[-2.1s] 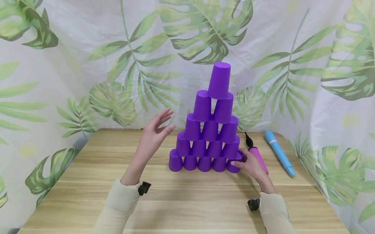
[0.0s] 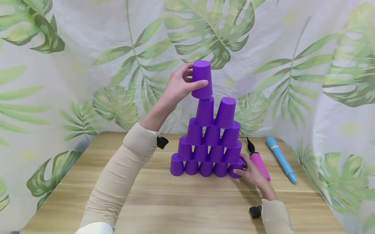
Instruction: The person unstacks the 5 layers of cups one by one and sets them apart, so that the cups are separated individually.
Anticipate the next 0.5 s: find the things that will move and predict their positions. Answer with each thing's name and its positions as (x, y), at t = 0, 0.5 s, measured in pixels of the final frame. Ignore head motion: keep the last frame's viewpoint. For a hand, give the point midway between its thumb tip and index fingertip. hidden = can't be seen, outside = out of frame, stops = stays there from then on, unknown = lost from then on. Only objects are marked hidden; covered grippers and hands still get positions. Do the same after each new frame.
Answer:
purple cup: (202, 79) (174, 80)
left hand: (196, 74) (168, 75)

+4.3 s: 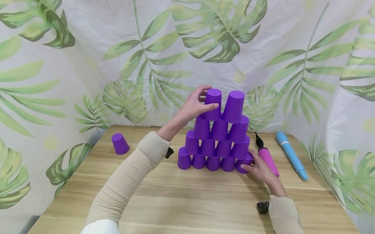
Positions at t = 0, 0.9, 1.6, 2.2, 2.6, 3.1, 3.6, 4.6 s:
purple cup: (212, 105) (185, 98) (155, 122) (144, 137) (142, 143) (139, 147) (138, 147) hidden
left hand: (208, 97) (179, 92) (149, 117) (138, 131) (135, 137) (131, 141) (130, 141) (141, 127)

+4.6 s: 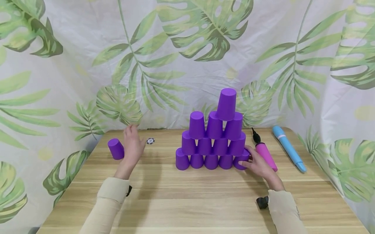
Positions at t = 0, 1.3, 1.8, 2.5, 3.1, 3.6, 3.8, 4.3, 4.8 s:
purple cup: (227, 105) (227, 103) (211, 98) (170, 104) (160, 137) (157, 146) stops
left hand: (136, 130) (220, 98) (204, 93) (160, 100) (152, 132) (148, 140) (148, 141) (156, 124) (182, 112)

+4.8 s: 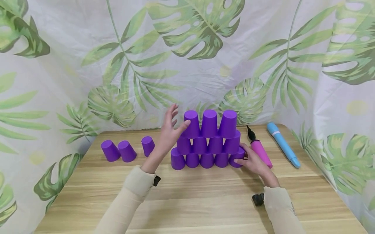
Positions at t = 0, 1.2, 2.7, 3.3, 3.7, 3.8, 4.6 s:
purple cup: (192, 124) (190, 123) (113, 140) (102, 162) (104, 162) (105, 161) (107, 161)
left hand: (175, 112) (183, 117) (103, 135) (93, 156) (94, 157) (95, 156) (98, 156)

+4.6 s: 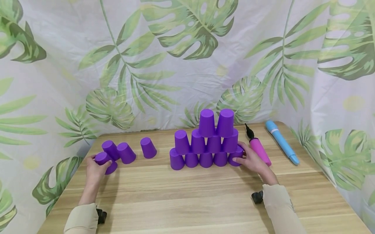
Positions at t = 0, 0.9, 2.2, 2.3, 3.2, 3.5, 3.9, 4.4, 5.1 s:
purple cup: (207, 123) (207, 123) (206, 123) (206, 123) (168, 118) (150, 124) (132, 145) (123, 159) (125, 164)
left hand: (97, 158) (143, 123) (200, 118) (200, 117) (160, 114) (143, 121) (125, 140) (115, 154) (116, 159)

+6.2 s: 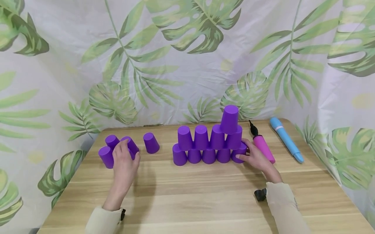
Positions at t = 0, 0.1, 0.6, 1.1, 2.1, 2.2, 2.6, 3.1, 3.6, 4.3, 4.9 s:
purple cup: (230, 120) (230, 120) (230, 120) (230, 120) (229, 118) (228, 117) (220, 116) (187, 120) (157, 137) (130, 157) (135, 168)
left hand: (127, 147) (131, 145) (162, 119) (204, 110) (222, 113) (222, 113) (213, 111) (181, 117) (150, 133) (122, 153) (127, 163)

